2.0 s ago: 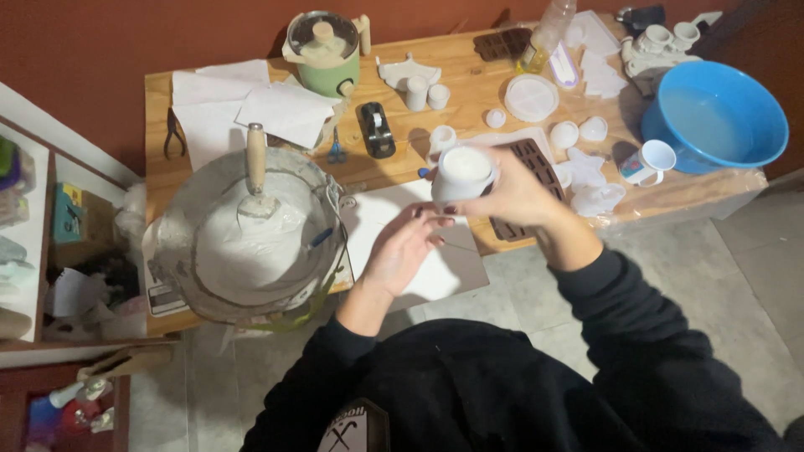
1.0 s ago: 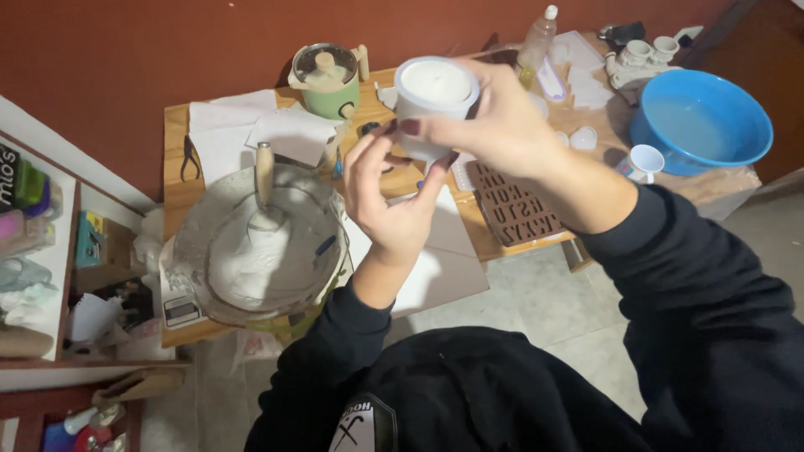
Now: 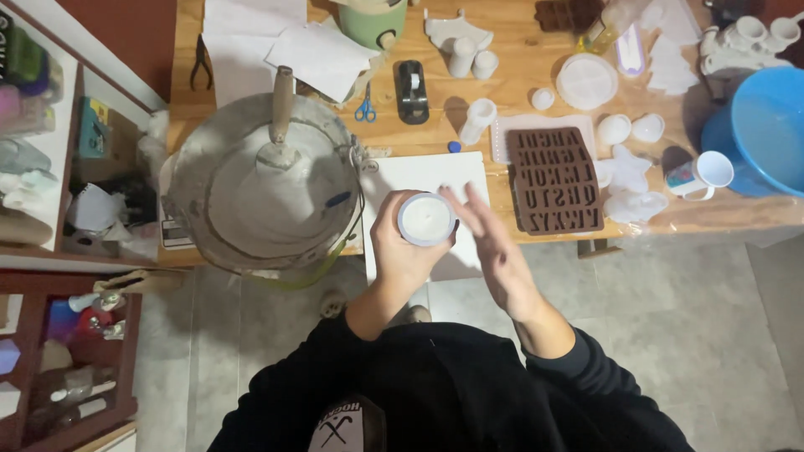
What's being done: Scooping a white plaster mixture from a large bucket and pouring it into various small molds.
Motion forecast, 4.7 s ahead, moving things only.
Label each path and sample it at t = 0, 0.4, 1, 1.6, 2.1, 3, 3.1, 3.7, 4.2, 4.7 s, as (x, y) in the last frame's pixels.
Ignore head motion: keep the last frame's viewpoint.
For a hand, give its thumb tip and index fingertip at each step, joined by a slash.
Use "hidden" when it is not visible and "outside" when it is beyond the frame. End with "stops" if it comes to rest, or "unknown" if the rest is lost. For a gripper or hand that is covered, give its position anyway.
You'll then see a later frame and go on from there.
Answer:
cylindrical mold filled with plaster: (426, 220) (424, 231) (409, 241) (438, 246) (441, 247) (438, 250) (439, 249) (440, 247) (434, 241) (419, 219)
thin wooden skewer: (476, 229) (476, 229) (480, 200) (587, 197) (592, 211) (583, 212) (588, 217) (610, 199) (499, 190) (449, 186)
left hand: (452, 231)/(425, 201) (450, 240)/(427, 211) (435, 246)/(407, 221) (462, 256)/(436, 225) (466, 258)/(438, 225) (471, 257)/(440, 230) (468, 257)/(437, 227) (462, 256)/(438, 226) (458, 251)/(434, 223) (441, 227)/(422, 204)
right hand: (496, 257)/(475, 181) (495, 230)/(484, 183) (492, 191)/(490, 188) (473, 228)/(480, 224) (477, 233)/(483, 228) (456, 242)/(461, 237) (471, 239)/(475, 234) (484, 221)/(492, 214) (546, 176)/(544, 169) (460, 221)/(455, 201)

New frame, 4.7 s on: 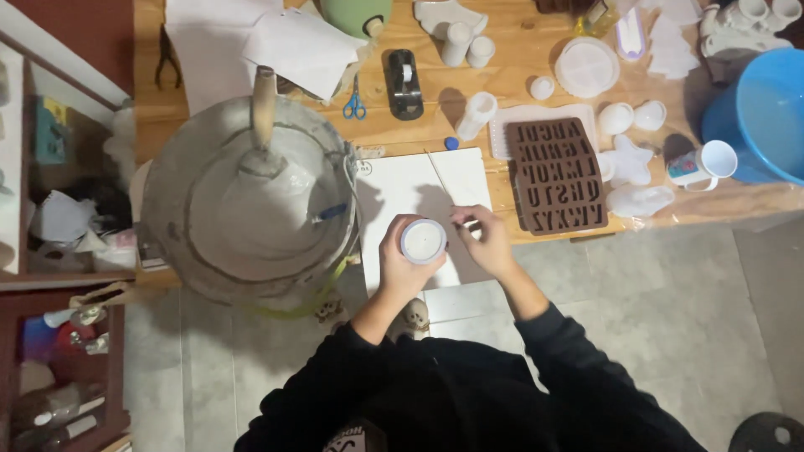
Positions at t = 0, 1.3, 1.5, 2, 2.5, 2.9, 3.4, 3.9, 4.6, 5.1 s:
cylindrical mold filled with plaster: (422, 241) (412, 224) (410, 225) (410, 230) (412, 225) (409, 232) (401, 229) stops
thin wooden skewer: (446, 188) (427, 210) stops
left hand: (446, 249)/(426, 225) (402, 255)/(393, 228) (403, 259)/(392, 232) (400, 261)/(392, 235) (395, 256)/(392, 231) (392, 259)/(396, 225) (383, 246)/(379, 220) (378, 248)/(375, 218) (392, 249)/(386, 225) (391, 247)/(384, 224)
right hand: (461, 233)/(457, 212) (431, 245)/(422, 210) (433, 243)/(426, 218) (433, 240)/(427, 220) (431, 243)/(428, 219) (410, 258)/(421, 238) (427, 245)/(428, 219) (427, 244)/(425, 220) (422, 244)/(426, 201) (426, 227)/(401, 201)

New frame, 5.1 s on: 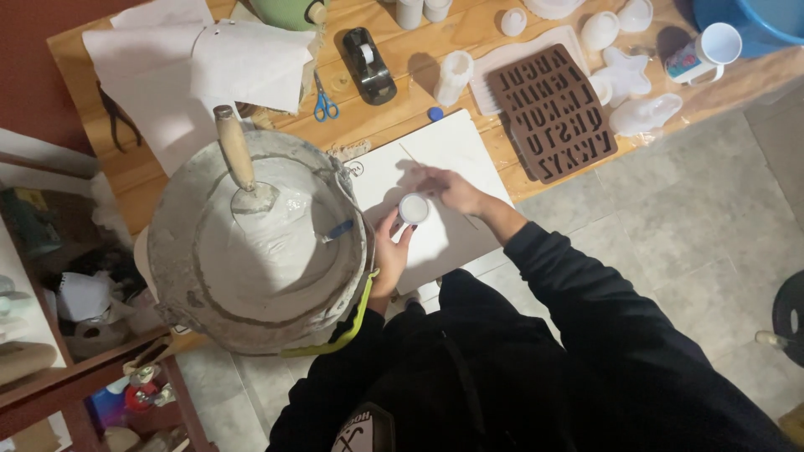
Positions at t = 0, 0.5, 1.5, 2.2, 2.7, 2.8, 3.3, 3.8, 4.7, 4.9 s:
thin wooden skewer: (433, 182) (433, 182) (433, 182) (433, 182) (433, 182) (433, 182) (433, 182) (458, 169) (465, 159) (461, 162)
left hand: (412, 229)/(399, 208) (422, 227)/(414, 192) (413, 224)/(404, 197) (419, 227)/(403, 200) stops
right hand: (442, 199)/(410, 180) (451, 224)/(440, 204) (449, 185)/(432, 191) (447, 188)/(439, 178) (441, 192)/(432, 185) (439, 195)/(432, 182) (451, 180)/(442, 177) (450, 189)/(452, 192) (436, 195)/(436, 191) (431, 195)/(429, 194)

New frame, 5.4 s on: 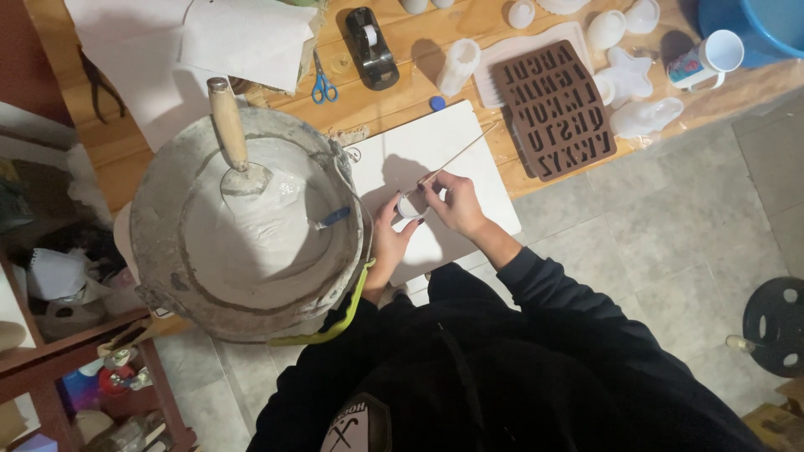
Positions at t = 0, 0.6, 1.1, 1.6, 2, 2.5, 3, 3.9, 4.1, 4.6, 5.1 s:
thin wooden skewer: (452, 159) (486, 130) (452, 160) (442, 168) stops
left hand: (419, 221)/(400, 193) (417, 222)/(401, 194) (418, 223)/(399, 194) (417, 224)/(398, 196) (398, 222)/(397, 206) (402, 226)/(388, 197) (415, 230)/(398, 201) (406, 221)/(397, 194) stops
right hand: (426, 187)/(424, 185) (454, 175)/(454, 176) (422, 187)/(422, 185) (460, 196)/(461, 191) (441, 188)/(434, 178) (437, 217)/(429, 187) (422, 221)/(421, 189) (421, 219)/(418, 189) (422, 219)/(419, 191) (425, 221)/(423, 190) (417, 224)/(425, 184)

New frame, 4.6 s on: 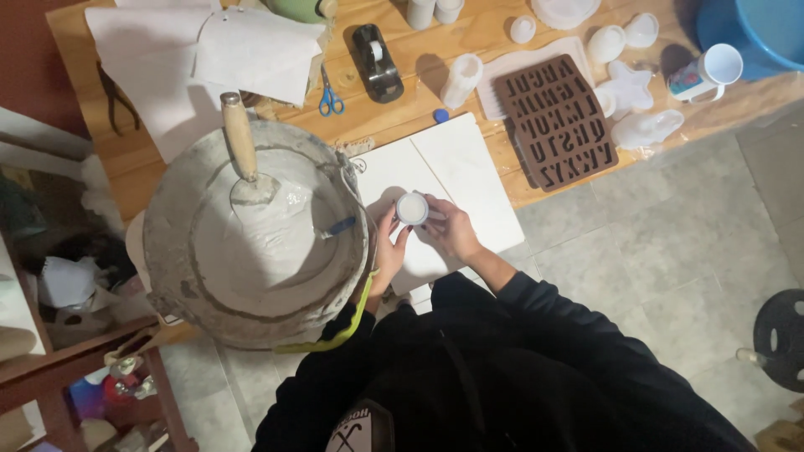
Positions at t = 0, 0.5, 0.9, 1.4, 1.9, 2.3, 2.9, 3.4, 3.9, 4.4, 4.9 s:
cylindrical mold filled with plaster: (411, 210) (413, 208) (411, 207) (413, 208) (411, 217) (406, 210) (421, 82) outside outside (402, 3) (402, 3)
left hand: (409, 227)/(395, 200) (406, 227)/(390, 199) (401, 232)/(393, 208) (402, 235)/(396, 212) (408, 234)/(393, 203) (393, 246)/(385, 215) (393, 257)/(380, 226) (395, 267)/(376, 243) (397, 272)/(372, 247) (400, 269)/(375, 243) (415, 268)/(413, 245)
right hand: (428, 226)/(426, 195) (420, 229)/(428, 189) (425, 225)/(430, 200) (423, 227)/(430, 197) (415, 238)/(402, 196) (426, 228)/(396, 206) (432, 110)/(406, 72) (397, 7)/outside (399, 13)/outside outside (640, 151)/(646, 133)

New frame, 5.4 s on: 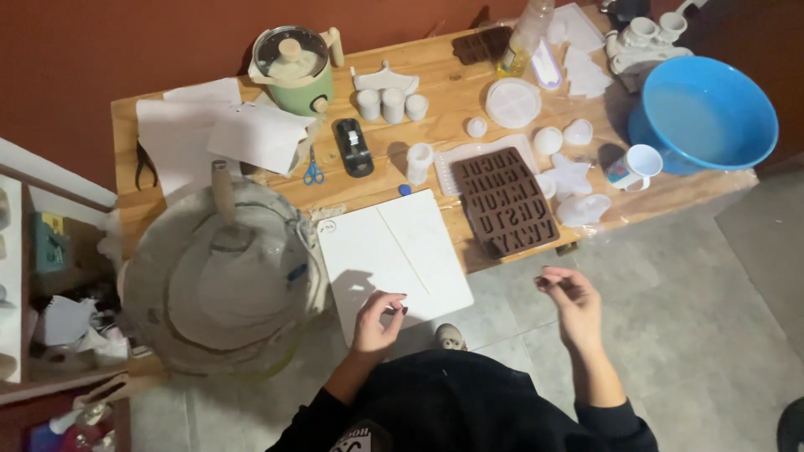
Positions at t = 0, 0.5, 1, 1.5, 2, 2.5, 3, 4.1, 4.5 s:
translucent oblong figurine mold: (583, 210) (583, 210) (583, 210) (583, 210) (583, 210) (583, 210) (563, 200) (617, 191) (617, 191)
small white heart-shaped mold: (578, 132) (578, 132) (578, 132) (578, 132) (578, 132) (578, 132) (578, 132) (556, 135) (563, 114)
left hand: (404, 312)/(405, 297) (422, 312)/(422, 306) (414, 315)/(413, 300) (402, 313)/(402, 301) (372, 329)/(374, 321) (400, 298)/(402, 294) (413, 297)/(416, 290) (406, 313)/(406, 303) (393, 317)/(391, 307)
right hand: (548, 285)/(548, 272) (552, 271)/(547, 263) (522, 267)/(517, 260) (504, 265)/(498, 259) (448, 276)/(442, 270) (521, 240)/(518, 233) (548, 211)/(580, 190) (547, 147)/(555, 134) (563, 124)/(566, 126)

